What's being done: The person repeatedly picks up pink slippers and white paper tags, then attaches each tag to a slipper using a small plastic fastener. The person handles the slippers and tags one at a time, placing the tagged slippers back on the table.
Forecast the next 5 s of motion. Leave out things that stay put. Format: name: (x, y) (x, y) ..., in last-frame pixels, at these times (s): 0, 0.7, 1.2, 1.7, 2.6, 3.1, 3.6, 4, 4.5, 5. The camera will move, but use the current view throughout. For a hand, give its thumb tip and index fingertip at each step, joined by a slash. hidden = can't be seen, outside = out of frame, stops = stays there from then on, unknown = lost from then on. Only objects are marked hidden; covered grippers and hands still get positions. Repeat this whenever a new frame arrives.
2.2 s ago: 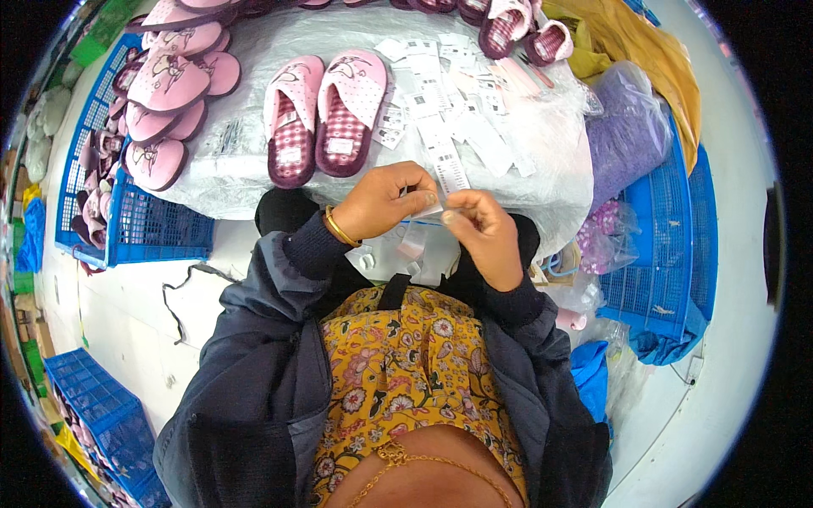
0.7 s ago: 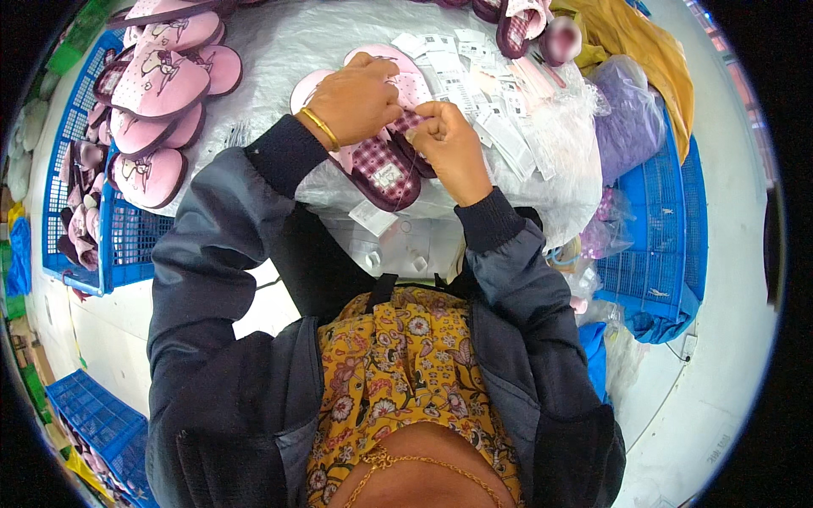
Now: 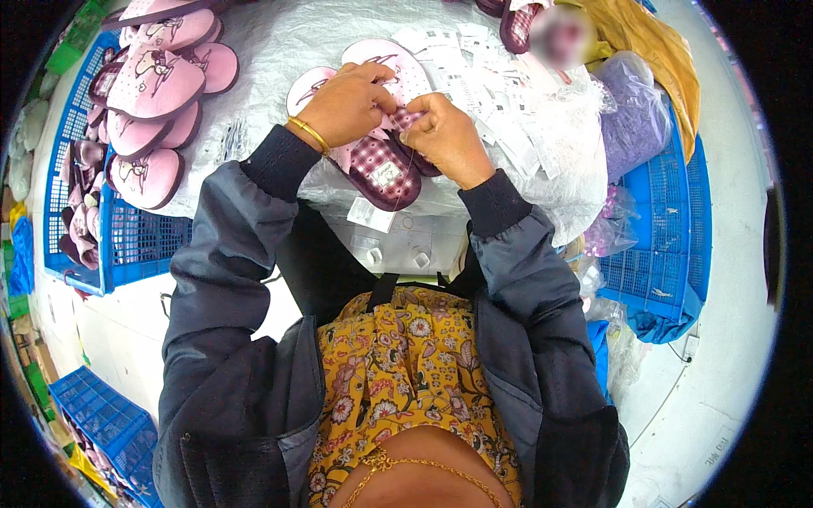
bunch of paper tags on a plastic loop: (371, 216) (381, 218) (387, 218) (394, 236) (399, 239) (397, 236) (399, 231) (395, 226) (416, 195) (436, 165)
left hand: (378, 111)/(390, 109) (381, 112)/(389, 110) (376, 100)/(393, 86) (355, 130)/(365, 126) (360, 131)/(371, 119) (367, 121)/(374, 114) (364, 106)/(363, 98) (369, 109)/(368, 102) (373, 100)/(371, 96) (398, 117)/(400, 114)
right hand: (404, 137)/(411, 113) (397, 129)/(403, 110) (395, 107)/(395, 103) (404, 123)/(402, 110) (395, 137)/(390, 121) (389, 135)/(390, 119) (416, 214)/(432, 189) (400, 221)/(411, 198) (424, 168)/(421, 152) (434, 133)/(435, 124)

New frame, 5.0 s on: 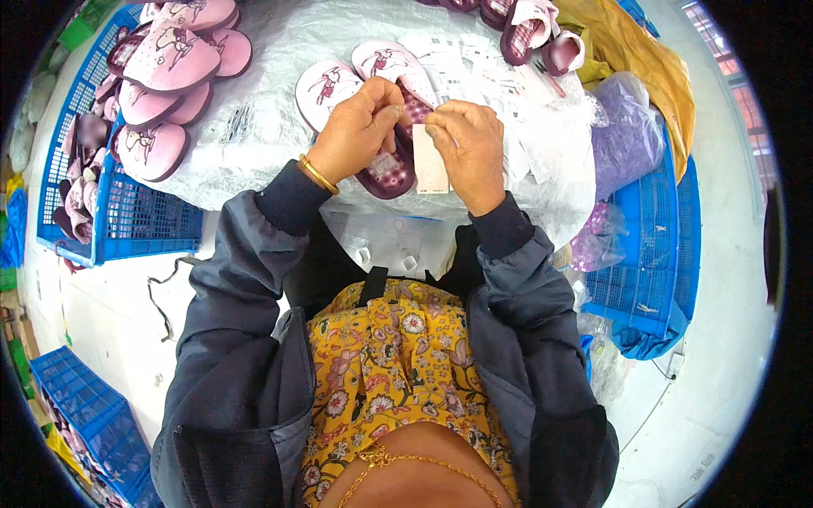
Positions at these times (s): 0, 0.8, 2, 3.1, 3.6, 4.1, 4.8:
pink slipper with plaid insole: (352, 124) (352, 124) (352, 124) outside outside outside hidden
pink slipper with plaid insole: (405, 97) (405, 97) (405, 97) outside outside outside hidden
pink slipper with plaid insole: hidden hidden hidden outside outside outside (332, 113)
bunch of paper tags on a plastic loop: (431, 160) (416, 166) (408, 183) (504, 27) hidden hidden hidden
left hand: (400, 113)/(402, 110) (412, 127)/(412, 119) (403, 135)/(400, 132) (291, 115)/(286, 112) (302, 116)/(296, 112) (305, 120)/(299, 113) (296, 100)/(291, 88)
right hand: (432, 130)/(433, 122) (426, 125)/(426, 121) (418, 141)/(422, 128) outside outside outside (368, 131)/(369, 115)

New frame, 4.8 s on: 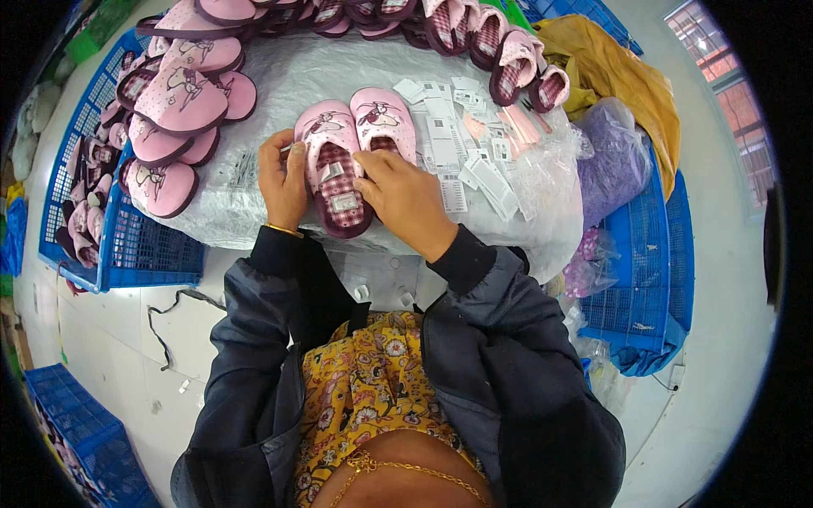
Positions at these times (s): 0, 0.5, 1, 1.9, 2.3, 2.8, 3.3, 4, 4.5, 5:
pale pink paper tag: hidden hidden hidden (505, 120) (504, 122) (455, 189) (512, 186) (536, 198) (538, 205) (521, 244)
thin plastic string fastener: hidden hidden hidden hidden hidden hidden hidden (535, 261) (532, 310) (532, 315)
left hand: (297, 148)/(292, 136) (290, 149)/(289, 140) (279, 146)/(281, 140) (274, 148)/(276, 144) (267, 145)/(266, 140) (428, 160)/(441, 168) (534, 168)/(530, 167) (547, 186)/(541, 194) (551, 192)/(547, 198) (534, 232)/(534, 234)
right hand: (365, 180)/(366, 165) (467, 142)/(474, 132) (485, 180)/(491, 159) (515, 119)/(518, 122) (512, 118)/(513, 121) (497, 196)/(493, 185) (541, 266)/(550, 258) (522, 279)/(530, 271) (542, 306)/(537, 297) (549, 272)/(541, 260)

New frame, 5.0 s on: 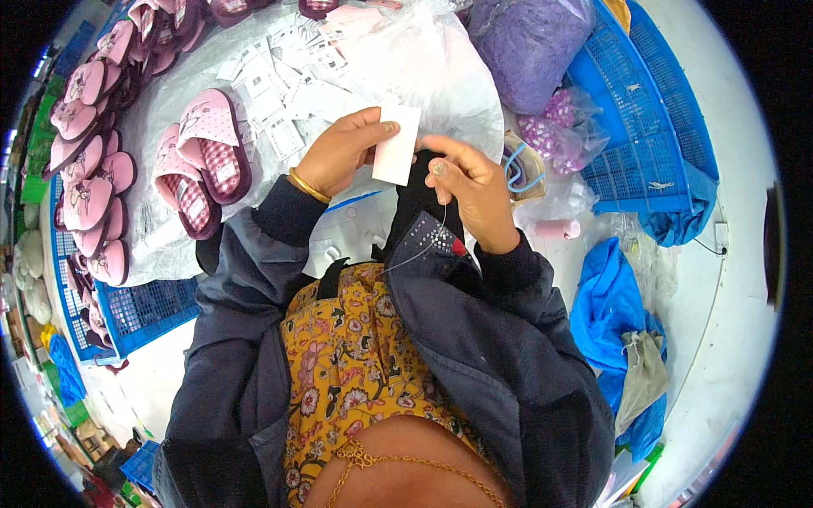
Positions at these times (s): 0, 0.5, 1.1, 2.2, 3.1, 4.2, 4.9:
pale pink paper tag: (396, 145) (388, 129) (394, 130) (399, 137) (361, 210) hidden (365, 191)
thin plastic string fastener: (438, 226) (424, 223) (419, 226) (461, 260) (445, 267) (372, 199) (345, 172)
left hand: (395, 125)/(406, 125) (364, 113)/(376, 114) (365, 117)/(380, 116) (372, 127)/(384, 127) (372, 199)/(382, 195) (311, 173)/(301, 152) (275, 177)/(277, 165)
right hand: (434, 164)/(424, 152) (420, 161)/(420, 136) (414, 162)/(414, 163) (416, 166)/(416, 159) (392, 200)/(400, 197) (364, 194)/(359, 179) (339, 167)/(337, 165)

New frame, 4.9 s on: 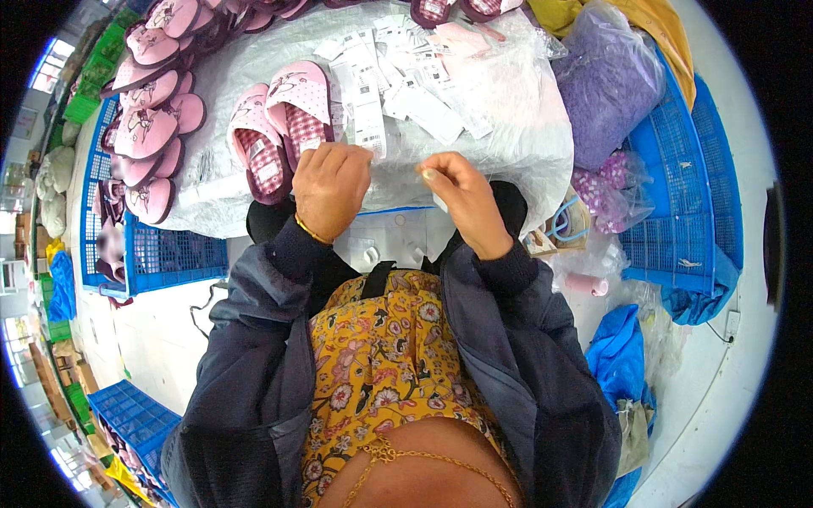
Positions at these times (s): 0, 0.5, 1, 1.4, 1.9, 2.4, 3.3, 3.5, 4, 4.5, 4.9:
pale pink paper tag: (441, 203) hidden hidden hidden (414, 222) hidden hidden hidden hidden hidden hidden
long white printed label: (368, 127) (369, 168) (372, 189) (378, 203) (378, 199) (382, 194) (389, 199) (389, 201) (406, 203) (427, 198) (426, 203)
left hand: (362, 165)/(369, 155) (360, 185)/(359, 174) (368, 198)/(374, 185) (379, 196)/(372, 176) (380, 180)/(377, 177) (381, 181)/(375, 181) (387, 195)/(391, 198) (387, 191)/(382, 189) (404, 181)/(398, 180) (393, 97)/(375, 83) (398, 105)/(381, 102)
right hand: (426, 174)/(422, 171) (385, 172)/(384, 169) (388, 184)/(384, 173) (394, 184)/(395, 174) (406, 170)/(407, 161) (399, 183)/(404, 162) (401, 200)/(405, 197) (399, 196)/(401, 191) (416, 199)/(420, 189) (430, 193)/(432, 184) (434, 191)/(436, 187)

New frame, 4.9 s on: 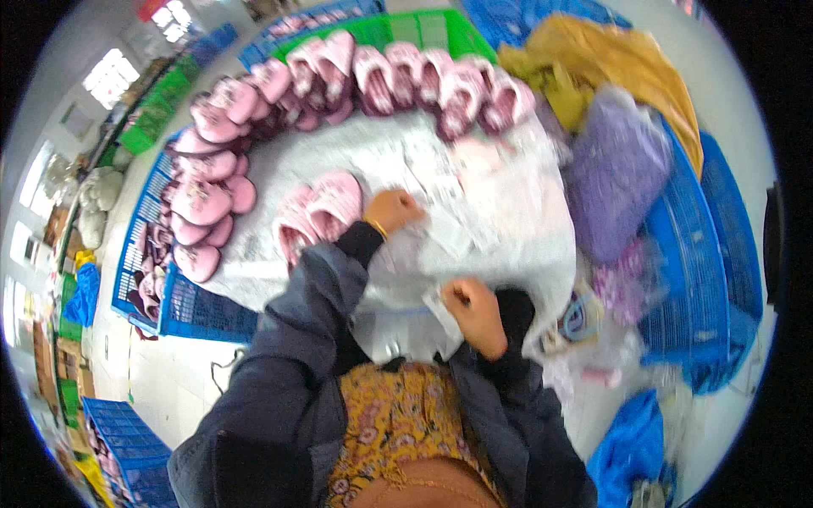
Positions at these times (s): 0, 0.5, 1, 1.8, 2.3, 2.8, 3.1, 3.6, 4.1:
long white printed label: (437, 306) (423, 314) (426, 333) (418, 309) (416, 310) (406, 314) (415, 317) (430, 325) (421, 323)
white paper tag: (417, 213) (393, 206) (421, 232) (429, 246) (424, 263) (400, 306) (415, 315) (432, 325) (421, 321)
small white printed tag: hidden hidden hidden (384, 222) (384, 222) (384, 222) (384, 222) (389, 211) (391, 205)
left hand: (422, 215)/(408, 211) (403, 198)/(395, 206) (396, 234)/(405, 221) (412, 254)/(421, 236) (408, 270)/(420, 258) (395, 278)/(398, 273) (402, 260)/(406, 246) (382, 215)/(394, 205) (382, 215)/(386, 206)
right hand: (445, 296)/(448, 292) (437, 299)/(442, 294) (426, 271)/(438, 242) (422, 266)/(433, 238) (421, 269)/(428, 253) (428, 294)/(437, 277) (423, 294)/(423, 285) (426, 295)/(426, 292) (428, 296)/(429, 294)

